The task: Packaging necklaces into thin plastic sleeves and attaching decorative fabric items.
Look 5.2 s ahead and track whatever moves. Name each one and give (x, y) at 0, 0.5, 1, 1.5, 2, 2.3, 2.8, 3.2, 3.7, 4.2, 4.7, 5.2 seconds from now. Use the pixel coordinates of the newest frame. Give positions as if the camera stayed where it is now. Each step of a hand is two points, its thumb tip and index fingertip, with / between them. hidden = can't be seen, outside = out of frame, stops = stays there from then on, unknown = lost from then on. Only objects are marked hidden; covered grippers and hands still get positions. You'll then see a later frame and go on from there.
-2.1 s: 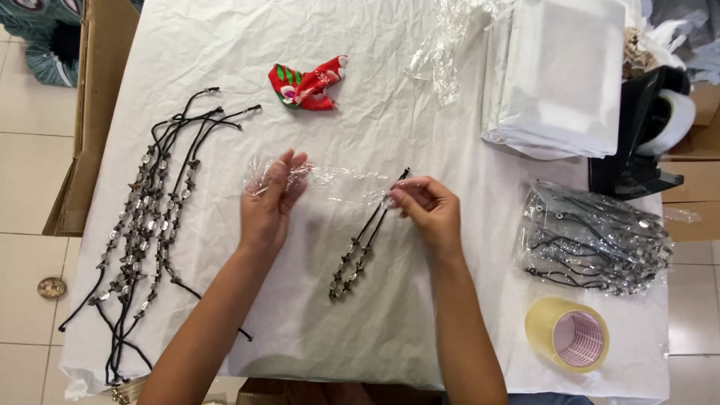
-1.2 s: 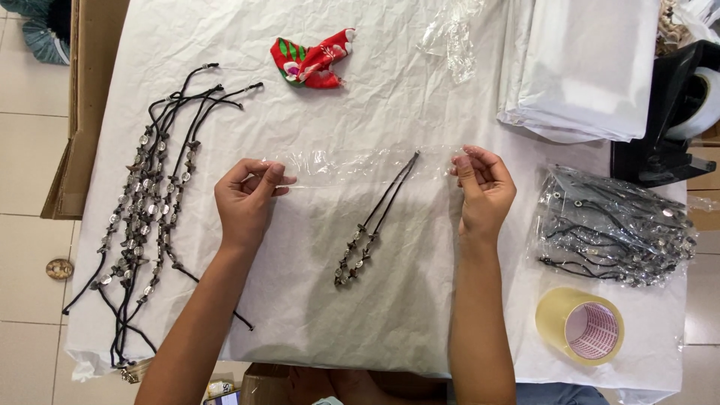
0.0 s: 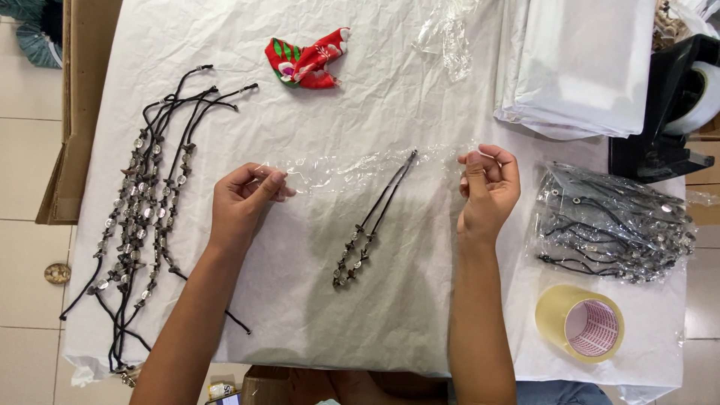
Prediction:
clear narrow plastic sleeve: (366, 169) (388, 170) (323, 122) (318, 108) (315, 107) (313, 105) (318, 104) (339, 119) (340, 111) (327, 112) (327, 110) (324, 122)
black cord necklace with silver beads: (366, 233) (366, 233) (366, 233) (364, 241) (362, 234) (362, 215) (383, 193) (380, 196) (366, 187) stops
left hand: (284, 174)/(283, 175) (318, 236)/(321, 219) (306, 202)/(301, 191) (300, 183)/(293, 186) (302, 189)/(301, 176) (310, 187)/(301, 170) (322, 176)/(318, 166) (340, 200)/(347, 195) (324, 187)/(333, 184) (313, 180)/(317, 177) (311, 180)/(313, 181) (281, 178)/(299, 183)
right hand: (473, 152)/(484, 150) (464, 158)/(475, 136) (381, 207)/(378, 188) (350, 263)/(361, 246) (334, 267)/(343, 257) (343, 232)/(335, 209) (388, 190)/(379, 183) (372, 208)/(364, 192) (392, 195)/(387, 181) (412, 185)/(413, 184) (392, 192)/(398, 193) (408, 188)/(414, 192)

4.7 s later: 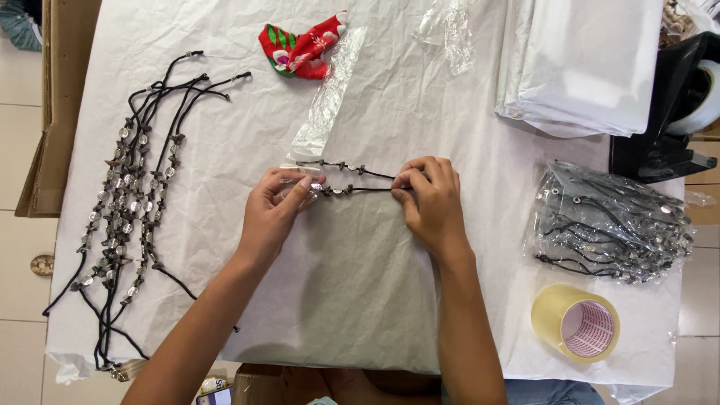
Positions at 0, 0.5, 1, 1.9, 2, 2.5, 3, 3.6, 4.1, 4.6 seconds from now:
clear narrow plastic sleeve: (326, 104) (323, 116) (317, 123) (274, 99) (216, 36) (220, 161) (270, 113) (308, 98) (305, 101) (304, 105)
black cord necklace with silver beads: (360, 180) (363, 180) (361, 180) (357, 185) (355, 193) (375, 183) (387, 181) (381, 182) (382, 188) (383, 188)
red floral fabric item: (300, 51) (300, 51) (300, 51) (310, 23) (306, 8) stops
left hand: (308, 176)/(310, 177) (277, 174)/(295, 179) (267, 171)/(284, 167) (304, 139)/(265, 86) (298, 103)/(216, 15) (342, 142)/(338, 136) (345, 148)/(337, 147) (348, 158)/(339, 145) (353, 156)/(344, 144) (353, 167)/(347, 157)
right hand: (391, 189)/(397, 191) (407, 185)/(413, 190) (391, 183)/(396, 171) (321, 198)/(324, 174) (330, 194)/(331, 183) (363, 183)/(360, 180) (370, 177)/(376, 172) (372, 181)/(372, 166) (350, 186)/(361, 174) (354, 177)/(364, 173)

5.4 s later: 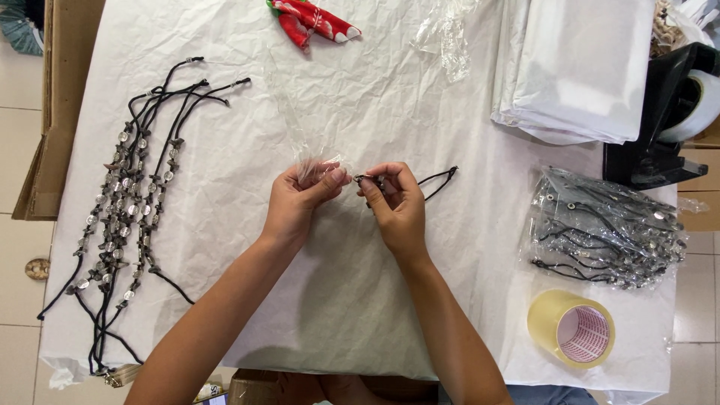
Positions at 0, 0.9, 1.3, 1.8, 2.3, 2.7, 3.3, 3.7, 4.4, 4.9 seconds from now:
clear narrow plastic sleeve: (296, 121) (294, 125) (290, 117) (310, 117) (321, 123) (322, 119) (261, 140) (222, 170) (221, 137) (232, 166)
black cord necklace with silver beads: (380, 187) (378, 194) (368, 195) (365, 198) (367, 202) (363, 202) (368, 205) (372, 205) (348, 212) (341, 204)
left hand: (345, 170)/(338, 164) (354, 184)/(346, 166) (342, 175)/(335, 159) (345, 180)/(337, 162) (348, 191)/(339, 172) (345, 192)/(338, 169) (343, 194)/(306, 138) (285, 159)/(307, 141) (272, 145)/(298, 128) (287, 156)/(316, 147)
right hand: (363, 181)/(367, 177) (348, 188)/(368, 189) (351, 188)/(356, 184) (353, 188)/(358, 180) (353, 190)/(355, 188) (355, 185)/(351, 185) (355, 188)/(358, 186) (366, 182)/(368, 182) (338, 194)/(344, 194) (333, 199)/(337, 189)

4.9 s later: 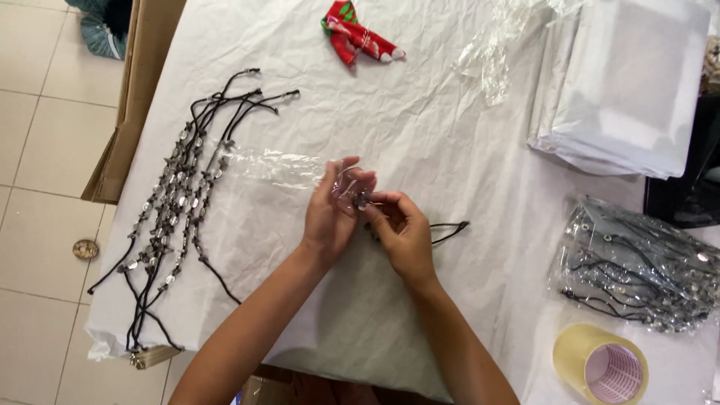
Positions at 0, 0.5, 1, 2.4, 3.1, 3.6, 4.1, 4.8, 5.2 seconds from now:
clear narrow plastic sleeve: (276, 168) (293, 178) (303, 166) (302, 150) (306, 160) (304, 155) (305, 161) (309, 159) (305, 153)
black cord necklace with silver beads: (374, 213) (385, 206) (383, 201) (368, 208) (377, 205) (375, 207) (380, 206) (380, 211) (377, 202)
left hand: (327, 163)/(354, 156) (363, 189)/(367, 171) (372, 193)/(371, 177) (351, 187)/(352, 190) (366, 199)/(369, 194) (366, 200)/(365, 193) (366, 200)/(364, 195) (364, 199)/(361, 189) (357, 194)/(353, 181)
right hand: (366, 207)/(371, 198) (369, 205)/(383, 200) (372, 204)/(383, 199) (369, 208)/(361, 215) (377, 202)/(386, 191) (385, 200)/(383, 194) (379, 201)/(382, 198) (374, 204)/(383, 201) (382, 211)/(386, 200)

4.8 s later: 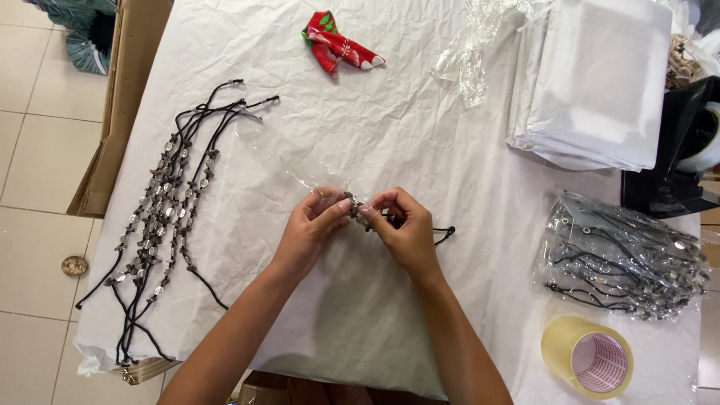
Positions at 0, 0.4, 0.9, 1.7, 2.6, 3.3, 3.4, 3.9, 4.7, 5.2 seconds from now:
clear narrow plastic sleeve: (292, 165) (289, 160) (286, 171) (289, 176) (286, 177) (285, 174) (284, 172) (284, 169) (282, 185) (279, 161)
black cord necklace with silver beads: (364, 214) (361, 205) (358, 199) (352, 201) (345, 199) (349, 203) (347, 200) (343, 197) (345, 207) (334, 198)
left hand: (349, 203)/(345, 194) (342, 198)/(338, 186) (337, 193)/(329, 178) (351, 207)/(345, 185) (356, 212)/(339, 186) (353, 207)/(335, 183) (353, 206)/(331, 182) (353, 208)/(336, 183) (337, 203)/(328, 189) (326, 188)/(325, 178)
right hand: (358, 207)/(367, 204) (366, 214)/(370, 203) (364, 212)/(372, 198) (358, 209)/(371, 204) (361, 209)/(364, 200) (362, 215)/(367, 192) (362, 217)/(367, 197) (362, 207)/(361, 199) (359, 216)/(361, 213) (348, 217)/(337, 206)

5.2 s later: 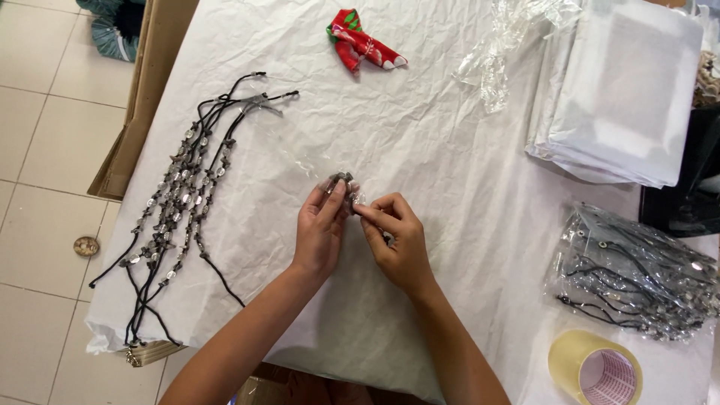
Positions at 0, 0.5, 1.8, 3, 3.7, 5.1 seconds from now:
clear narrow plastic sleeve: (298, 155) (319, 145) (293, 159) (327, 148) (310, 182) (299, 150)
black cord necklace with silver beads: (350, 196) (354, 190) (354, 197) (369, 202) (389, 206) (368, 215)
left hand: (342, 185)/(342, 175) (359, 195)/(361, 188) (333, 189)/(345, 200) (372, 208)/(374, 210) (393, 233)/(397, 219) (344, 170)/(355, 173)
right hand: (363, 215)/(354, 204) (356, 226)/(356, 204) (378, 217)/(358, 205) (359, 239)/(356, 183) (381, 211)/(370, 201) (341, 235)/(338, 210)

